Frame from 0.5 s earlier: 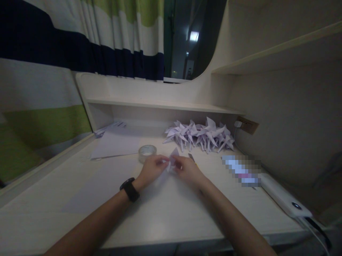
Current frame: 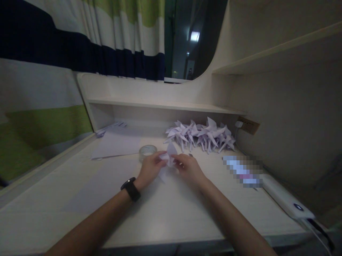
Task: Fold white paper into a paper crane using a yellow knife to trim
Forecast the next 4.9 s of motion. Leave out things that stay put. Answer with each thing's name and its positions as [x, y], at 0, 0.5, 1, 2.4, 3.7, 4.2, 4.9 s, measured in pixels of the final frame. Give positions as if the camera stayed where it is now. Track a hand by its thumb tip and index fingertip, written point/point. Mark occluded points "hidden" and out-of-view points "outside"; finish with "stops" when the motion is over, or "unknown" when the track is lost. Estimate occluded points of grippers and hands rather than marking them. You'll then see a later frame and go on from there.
right hand: [177, 165]/[169, 157] [176, 166]/[168, 161] [176, 166]/[168, 163] [175, 168]/[171, 165] [174, 168]/[172, 165] [172, 167]/[172, 162] [174, 165]/[171, 167]

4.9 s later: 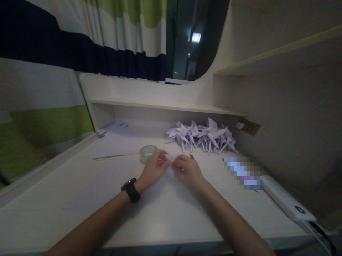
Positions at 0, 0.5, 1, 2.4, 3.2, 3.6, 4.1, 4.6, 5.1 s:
left hand: [169, 161]/[168, 154] [164, 156]/[163, 152] [163, 153]/[162, 157] [162, 160]/[165, 156] [169, 160]/[171, 159] [167, 159]/[168, 154] stops
right hand: [174, 166]/[171, 168] [175, 163]/[173, 165] [184, 156]/[181, 156] [174, 172]/[176, 171] [175, 164]/[176, 164] [173, 168]/[172, 166] stops

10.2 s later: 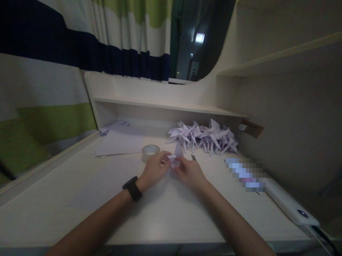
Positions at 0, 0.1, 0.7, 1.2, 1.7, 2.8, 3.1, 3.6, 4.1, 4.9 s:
right hand: [174, 168]/[174, 160] [174, 167]/[174, 160] [174, 167]/[173, 161] [173, 167]/[173, 161] [174, 168]/[173, 161] [174, 168]/[174, 162] [176, 165]/[175, 162] [176, 163]/[177, 161] [184, 153]/[184, 154] [178, 162]/[178, 160]

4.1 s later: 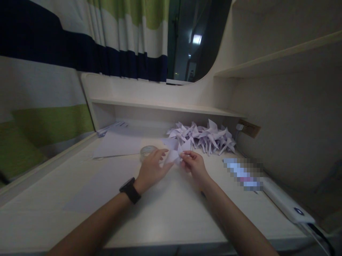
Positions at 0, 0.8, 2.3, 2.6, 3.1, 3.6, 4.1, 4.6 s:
white folded paper piece: [175, 152] [171, 159] [169, 156] [169, 157] [169, 156] [170, 156] [179, 158] [182, 164]
left hand: [170, 161]/[168, 152] [163, 157]/[166, 154] unknown
right hand: [181, 153]/[181, 155] [176, 163]/[176, 161] [180, 163]/[174, 159] [179, 164]/[173, 160] [176, 167]/[171, 164] [179, 163]/[174, 158] [180, 159]/[178, 156] [177, 161]/[179, 160]

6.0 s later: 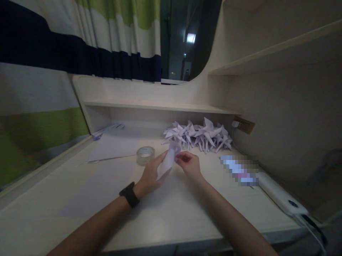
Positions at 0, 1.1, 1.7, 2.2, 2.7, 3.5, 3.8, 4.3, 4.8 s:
white folded paper piece: [169, 159] [167, 155] [164, 166] [164, 169] [163, 169] [164, 170] [164, 170] [163, 170] [167, 162]
left hand: [170, 168]/[171, 152] [163, 158]/[166, 164] [162, 162]/[164, 164] [162, 166]/[165, 169] [162, 166]/[164, 169] unknown
right hand: [174, 159]/[175, 158] [171, 164]/[168, 163] [171, 165]/[168, 165] [170, 166]/[167, 165] [170, 167]/[167, 167] [171, 168]/[167, 167] [171, 169]/[167, 169] [171, 169]/[166, 168] [173, 163]/[169, 162]

